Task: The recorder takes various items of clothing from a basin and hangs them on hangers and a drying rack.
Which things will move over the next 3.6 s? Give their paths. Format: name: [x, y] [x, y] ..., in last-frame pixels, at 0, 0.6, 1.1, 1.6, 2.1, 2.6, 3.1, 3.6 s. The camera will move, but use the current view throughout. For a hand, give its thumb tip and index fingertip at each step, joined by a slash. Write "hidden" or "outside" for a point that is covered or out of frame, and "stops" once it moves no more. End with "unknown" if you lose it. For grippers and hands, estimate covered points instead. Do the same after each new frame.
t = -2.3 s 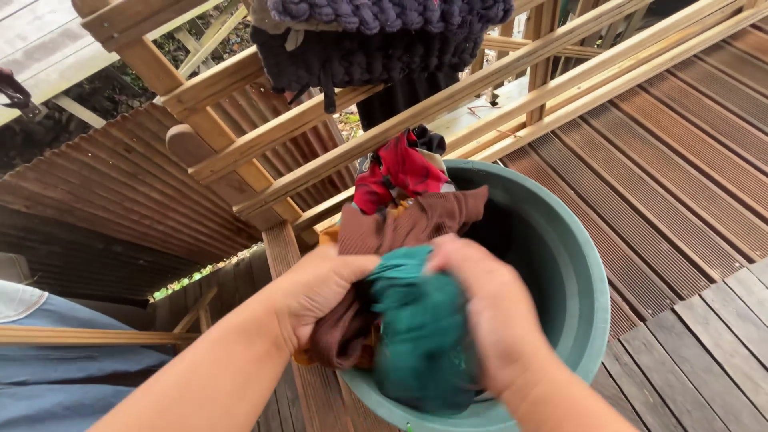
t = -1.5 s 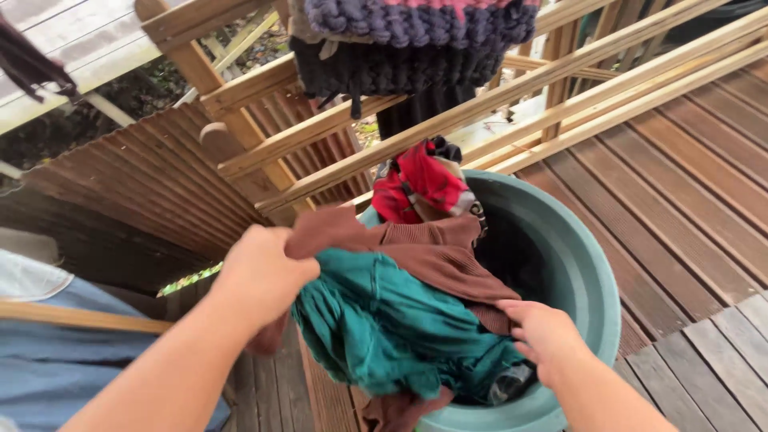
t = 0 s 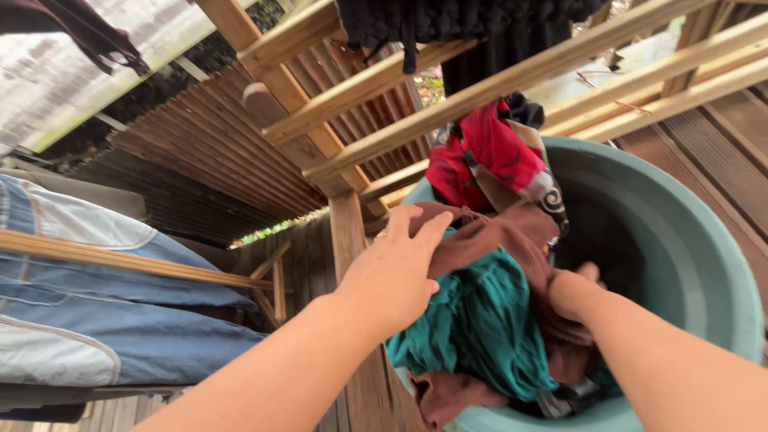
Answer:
brown ribbed garment: [492, 238] [495, 303] [495, 303] [495, 303] [495, 303] [495, 303] [495, 303] hidden
dark gray drawstring shorts: hidden [636, 117] [672, 109] [460, 378] outside outside outside outside
left hand: [432, 289]/[443, 216] [491, 279]/[468, 188] [524, 74]/outside [87, 369]/[147, 293] outside outside outside outside
right hand: [547, 279]/[539, 261] outside outside/[766, 122] unknown

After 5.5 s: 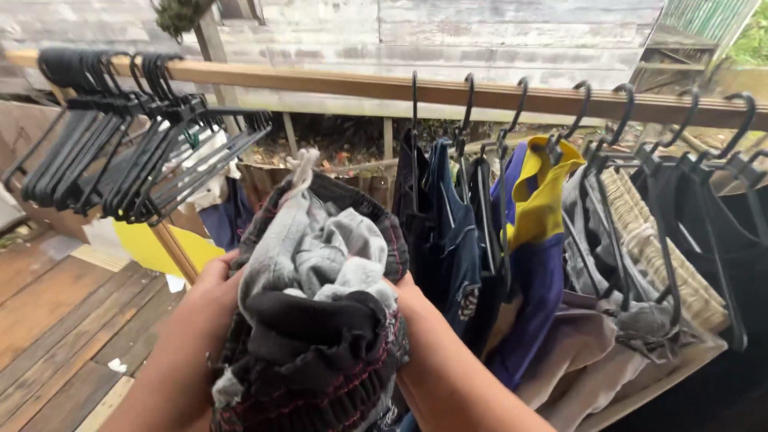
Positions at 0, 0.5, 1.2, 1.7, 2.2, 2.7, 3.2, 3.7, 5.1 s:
dark gray drawstring shorts: [318, 306] [263, 278] [274, 252] [283, 253] [325, 243] [316, 284] [307, 237] [346, 273] [389, 227]
left hand: [264, 288]/[272, 271] [237, 233]/[256, 241] [275, 255]/[292, 232] [281, 247]/[287, 236] [208, 221]/[211, 196] [318, 281]/[319, 208] [291, 164]/[300, 178] [281, 261]/[269, 220] [339, 264]/[331, 253]
right hand: [335, 399]/[322, 370] [286, 283]/[288, 267] [275, 235]/[290, 219] [312, 229]/[323, 225] [463, 213]/[478, 202] [316, 245]/[332, 208] [350, 257]/[351, 238] [419, 181]/[401, 177] [409, 143]/[380, 147]

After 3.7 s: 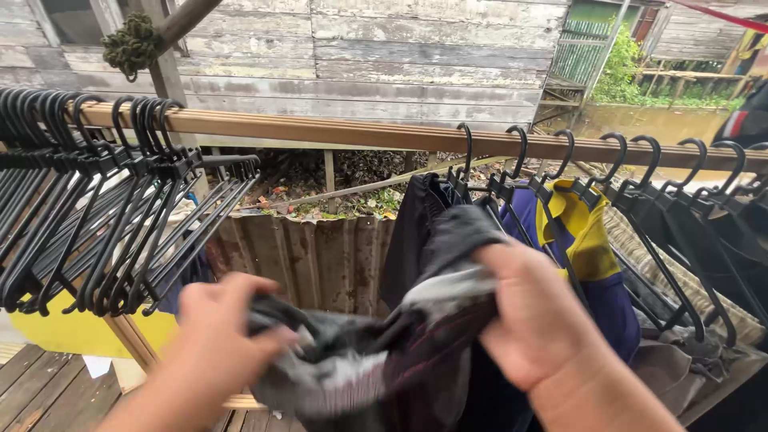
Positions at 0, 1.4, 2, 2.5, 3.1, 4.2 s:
dark gray drawstring shorts: [384, 342] [423, 286] [375, 326] [308, 312] [253, 329] [349, 319]
black plastic hanger: hidden hidden hidden hidden [179, 191] [233, 242]
left hand: [291, 334]/[268, 287] [350, 325]/[335, 313] [260, 275]/[266, 238] [220, 296]/[205, 282] [153, 262]/[177, 213] [111, 291]/[141, 266]
right hand: [466, 241]/[448, 238] [484, 211]/[447, 214] [452, 275]/[431, 286] [379, 226]/[353, 240] [328, 265]/[297, 273] [406, 259]/[381, 262]

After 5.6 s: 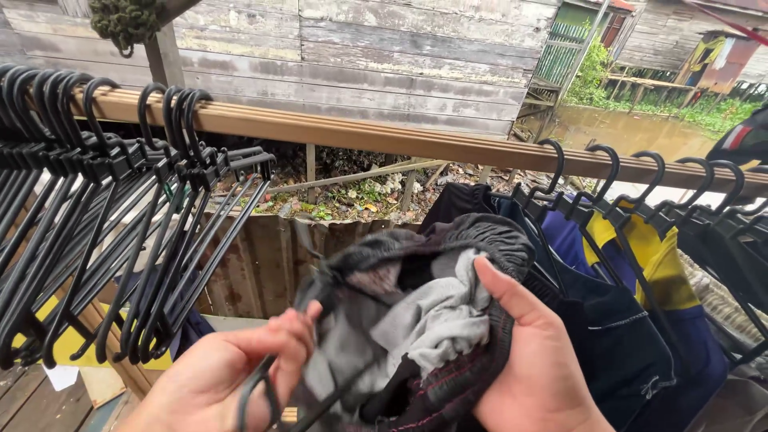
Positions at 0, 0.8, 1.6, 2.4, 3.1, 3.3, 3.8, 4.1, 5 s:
dark gray drawstring shorts: [414, 324] [421, 332] [427, 335] [336, 316] [416, 339] [405, 327] [420, 309] [419, 307] [461, 331]
black plastic hanger: [314, 318] [313, 278] [324, 283] [335, 258] [407, 251] [421, 238] [458, 196] [460, 200] [423, 245]
left hand: [298, 319]/[315, 308] [335, 269]/[334, 282] [361, 284]/[351, 285] [404, 326]/[409, 301] [322, 244]/[323, 250] [360, 225]/[365, 241] [282, 208]/[268, 182] [259, 234]/[249, 234] [383, 271]/[362, 209]
right hand: [480, 262]/[439, 267] [493, 294]/[496, 267] [515, 286]/[494, 272] [417, 311]/[453, 268] [483, 313]/[518, 271] [475, 306]/[507, 269] [525, 291]/[535, 262] [549, 273]/[562, 245] [524, 293]/[561, 250]

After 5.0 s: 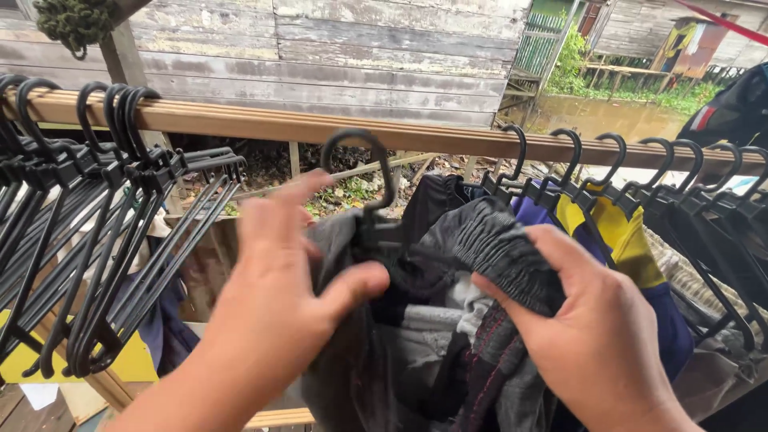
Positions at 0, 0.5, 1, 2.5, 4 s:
dark gray drawstring shorts: [426, 324] [423, 319] [394, 309] [366, 286] [337, 301]
black plastic hanger: [386, 240] [413, 217] [380, 235] [372, 179] [363, 202]
left hand: [345, 268]/[322, 207] [304, 336]/[300, 325] [287, 197]/[300, 208] [236, 246]/[228, 226] [222, 252]/[204, 227]
right hand: [485, 282]/[519, 238] [520, 268]/[536, 241] [480, 282]/[510, 252] [498, 267]/[519, 263] [460, 227]/[456, 227]

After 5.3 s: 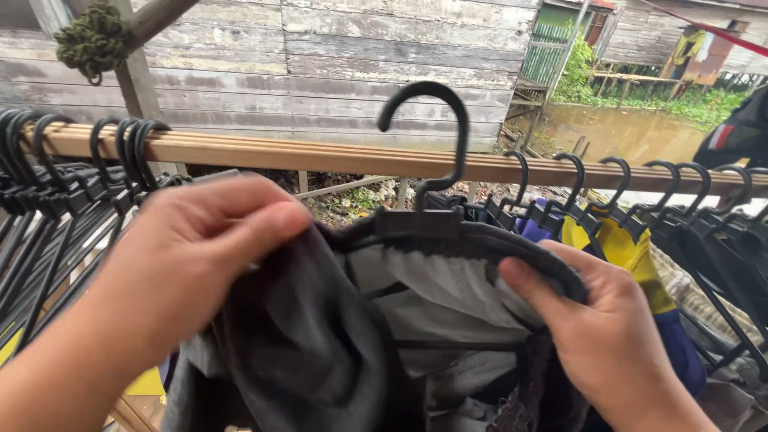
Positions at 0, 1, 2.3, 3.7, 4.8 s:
dark gray drawstring shorts: [366, 336] [382, 304] [389, 347] [315, 349] [333, 331]
black plastic hanger: [420, 230] [519, 180] [425, 222] [305, 179] [447, 158]
left hand: [278, 208]/[284, 219] [120, 203]/[158, 228] [278, 246]/[285, 225] [194, 257]/[200, 244] [110, 190]/[131, 196]
right hand: [505, 272]/[498, 267] [582, 246]/[574, 235] [507, 268]/[501, 271] [559, 314]/[521, 245] [523, 249]/[511, 233]

